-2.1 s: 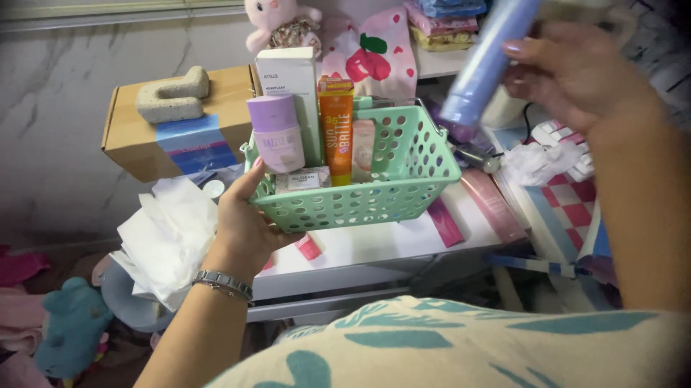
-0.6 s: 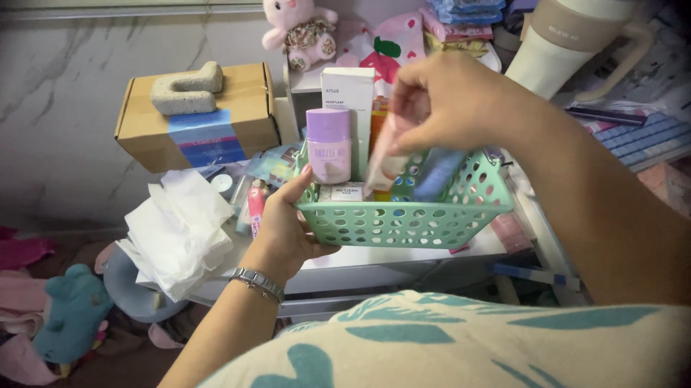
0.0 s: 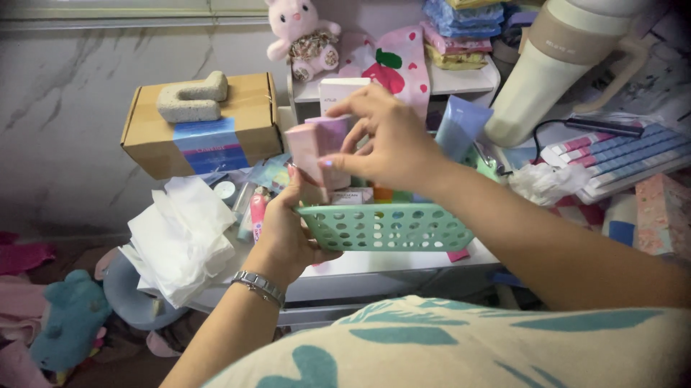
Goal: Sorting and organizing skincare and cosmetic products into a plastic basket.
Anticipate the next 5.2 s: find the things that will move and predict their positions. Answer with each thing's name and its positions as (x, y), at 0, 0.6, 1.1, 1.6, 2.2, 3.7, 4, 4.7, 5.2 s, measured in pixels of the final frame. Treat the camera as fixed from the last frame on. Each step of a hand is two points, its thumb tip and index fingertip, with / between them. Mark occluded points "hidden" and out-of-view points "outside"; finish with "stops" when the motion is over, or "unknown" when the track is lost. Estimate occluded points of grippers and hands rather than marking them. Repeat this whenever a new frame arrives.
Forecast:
mint green plastic basket: (387, 223) (387, 208) (385, 200) (366, 190) (381, 188) (349, 211) (328, 211) (332, 202) (359, 212)
blue cosmetic tube: (458, 135) (430, 146) (395, 134) (376, 125) (392, 127) (364, 148) (342, 146) (342, 139) (370, 148)
small pale pink box: (307, 162) (293, 156) (285, 156) (269, 147) (286, 141) (255, 162) (231, 162) (233, 156) (261, 165)
dusty rose cosmetic tube: (504, 228) (504, 228) (504, 228) (504, 228) (505, 217) (400, 145) (377, 141) (378, 132) (410, 145)
light pink Grace and Glow tube with white cap: hidden hidden hidden hidden hidden (438, 158) (438, 158) (443, 162) (508, 128)
orange Sun Battle sunscreen tube: (382, 194) (372, 152) (363, 142) (344, 133) (361, 132) (333, 153) (311, 151) (311, 146) (338, 154)
left hand: (291, 171)/(324, 190) (279, 163)/(308, 178) (273, 160)/(305, 179) (253, 157)/(295, 180) (272, 149)/(310, 173) (245, 171)/(273, 183) (223, 175)/(247, 182) (226, 168)/(251, 178) (253, 177)/(279, 188)
right hand: (330, 156)/(333, 120) (450, 115)/(453, 107) (445, 101)/(447, 92) (487, 225)/(499, 209) (480, 208)/(506, 202) (460, 146)/(463, 141) (438, 168)/(449, 154) (454, 171)/(453, 175) (466, 171)/(462, 160)

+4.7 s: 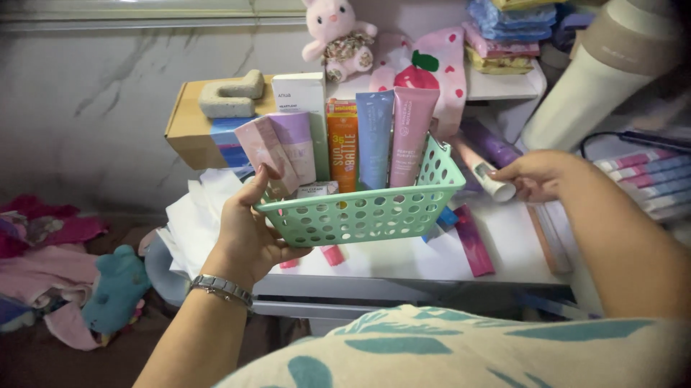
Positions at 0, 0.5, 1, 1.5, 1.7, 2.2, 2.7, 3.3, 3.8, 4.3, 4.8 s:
mint green plastic basket: (360, 204) (382, 215) (345, 217) (408, 243) (435, 249) (438, 243) (425, 232) (431, 234) (447, 225) stops
blue cosmetic tube: (374, 140) (401, 150) (357, 150) (424, 180) (454, 190) (443, 188) (433, 179) (443, 185) (472, 195) stops
small pale pink box: (267, 154) (291, 163) (249, 171) (317, 191) (349, 200) (354, 208) (345, 192) (350, 206) (373, 203) stops
dusty rose cosmetic tube: (410, 136) (440, 148) (396, 148) (467, 181) (493, 195) (479, 187) (469, 180) (480, 185) (506, 195) stops
light pink Grace and Glow tube with white cap: (480, 167) (555, 134) (454, 211) (507, 178) (543, 168) (551, 166) (541, 165) (546, 172) (589, 190) (622, 270) outside
orange Sun Battle sunscreen tube: (342, 147) (368, 155) (327, 159) (391, 182) (419, 193) (414, 194) (405, 184) (413, 184) (437, 174) stops
left hand: (260, 165)/(283, 175) (285, 175)/(309, 186) (244, 184)/(266, 188) (311, 207)/(331, 213) (341, 217)/(361, 228) (352, 222)/(370, 232) (342, 205)/(358, 218) (360, 234)/(348, 236) (397, 202)/(372, 161) (614, 253)/(585, 266) outside
right hand: (491, 176)/(490, 181) (505, 178)/(502, 165) (433, 236)/(421, 221) (481, 213)/(471, 210) (515, 186)/(503, 189) (507, 186)/(499, 179) (495, 183)/(489, 173) (501, 191)/(500, 179) (542, 202)/(558, 194) (563, 294)/(647, 248) outside

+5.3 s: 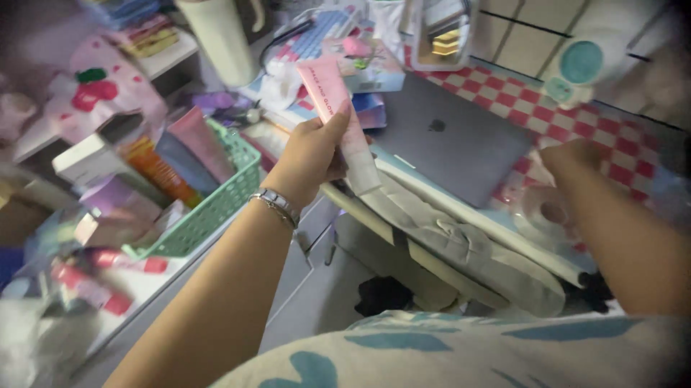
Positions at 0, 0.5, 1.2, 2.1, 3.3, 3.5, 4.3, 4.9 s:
light pink Grace and Glow tube with white cap: (339, 122) (214, 159) (73, 202) (16, 177) (27, 201) (14, 203) (13, 202) outside
crumpled white wipe: (543, 160) (222, 145) outside outside (3, 188) outside (8, 182) outside
left hand: (345, 109)/(355, 131) (248, 182)/(232, 159) (120, 249)/(96, 190) (79, 211)/(31, 170) (74, 225)/(45, 195) (67, 232)/(31, 195) (60, 240)/(33, 188) (25, 248)/outside
right hand: (527, 132)/(529, 122) (259, 128)/(245, 111) (64, 160)/(54, 150) (43, 119)/(51, 120) (36, 158)/(42, 149) (29, 148)/(32, 142) (30, 142)/(56, 118) outside

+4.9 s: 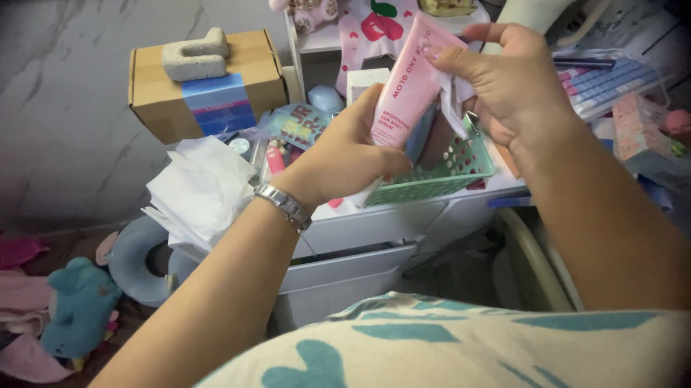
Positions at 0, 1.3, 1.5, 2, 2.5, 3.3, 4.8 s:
light pink Grace and Glow tube with white cap: (405, 99) (400, 100) (406, 93) (413, 84) (432, 91) (416, 96) (387, 88)
crumpled white wipe: (455, 97) (455, 103) (502, 49) (466, 51) (490, 73) (443, 69) (433, 39)
left hand: (407, 164)/(412, 98) (402, 169)/(413, 102) (410, 162)/(419, 89) (424, 157)/(422, 68) (438, 165)/(431, 85) (428, 156)/(413, 107) (413, 137)/(399, 89)
right hand: (446, 54)/(461, 31) (448, 61)/(445, 35) (503, 29)/(505, 16) (482, 28)/(462, 11) (478, 38)/(458, 29) (428, 69)/(417, 74) (427, 60)/(428, 50)

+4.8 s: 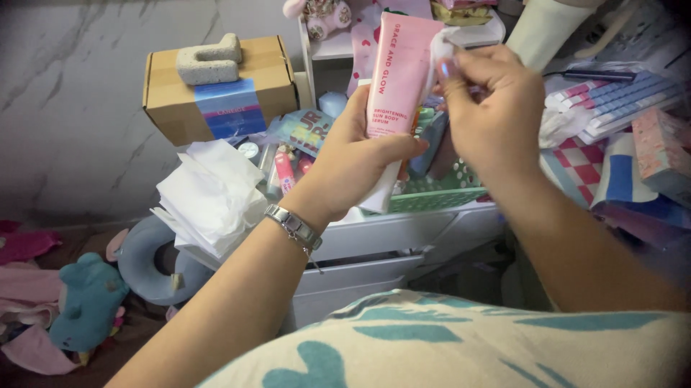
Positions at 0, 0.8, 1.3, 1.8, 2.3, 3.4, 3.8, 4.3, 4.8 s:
light pink Grace and Glow tube with white cap: (396, 97) (393, 105) (398, 94) (401, 90) (404, 96) (394, 98) (403, 122) (409, 141) (349, 140)
crumpled white wipe: (443, 48) (428, 56) (449, 52) (450, 53) (438, 55) (422, 82) (433, 81) (420, 76) (406, 107)
left hand: (422, 146)/(408, 98) (417, 151)/(405, 103) (419, 151)/(407, 99) (422, 145)/(405, 91) (428, 144)/(411, 99) (418, 142)/(411, 103) (399, 109)/(416, 111) (376, 82)/(391, 87) (305, 55)/(328, 58)
right hand: (437, 70)/(437, 60) (432, 78)/(429, 68) (456, 57)/(440, 64) (480, 44)/(448, 48) (449, 58)/(427, 59) (430, 88)/(420, 94) (434, 65)/(428, 74) (403, 100)/(392, 102) (373, 165)/(355, 185)

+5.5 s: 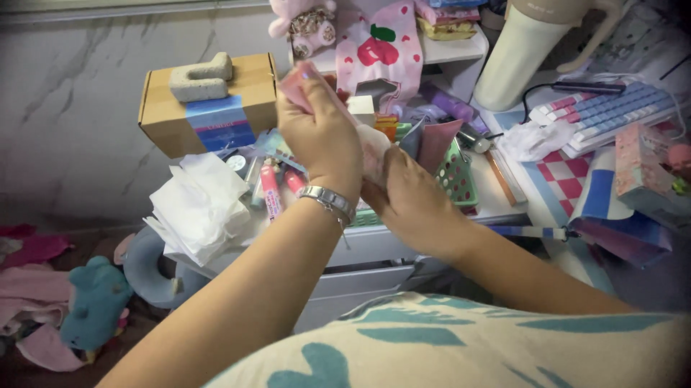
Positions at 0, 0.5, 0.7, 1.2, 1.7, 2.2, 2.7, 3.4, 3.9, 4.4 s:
light pink Grace and Glow tube with white cap: (340, 116) (392, 130) (418, 143) (446, 161) (461, 174) (461, 174) (461, 174) (461, 174) (461, 174) hidden
orange Sun Battle sunscreen tube: (385, 127) (385, 127) (385, 127) (385, 127) (385, 127) (390, 166) (403, 86) (342, 122) (363, 153) (366, 135)
crumpled white wipe: (374, 149) (426, 112) (434, 124) (463, 148) (471, 121) (473, 123) (445, 103) hidden hidden (416, 168)
left hand: (307, 68)/(319, 72) (372, 70)/(395, 70) (426, 101)/(439, 97) (344, 134)/(343, 125) (369, 135)/(372, 120) (385, 131)/(386, 126) (359, 31)/(354, 29) (304, 76)/(325, 67) (328, 97)/(347, 92) (326, 83)/(348, 84)
right hand: (359, 183)/(381, 160) (412, 125)/(402, 129) (415, 136)/(408, 126) (449, 158)/(453, 143) (452, 129)/(458, 119) (456, 132)/(465, 118) (464, 81)/(437, 77) (370, 147)/(360, 83) (376, 160)/(352, 112) (378, 171)/(375, 121)

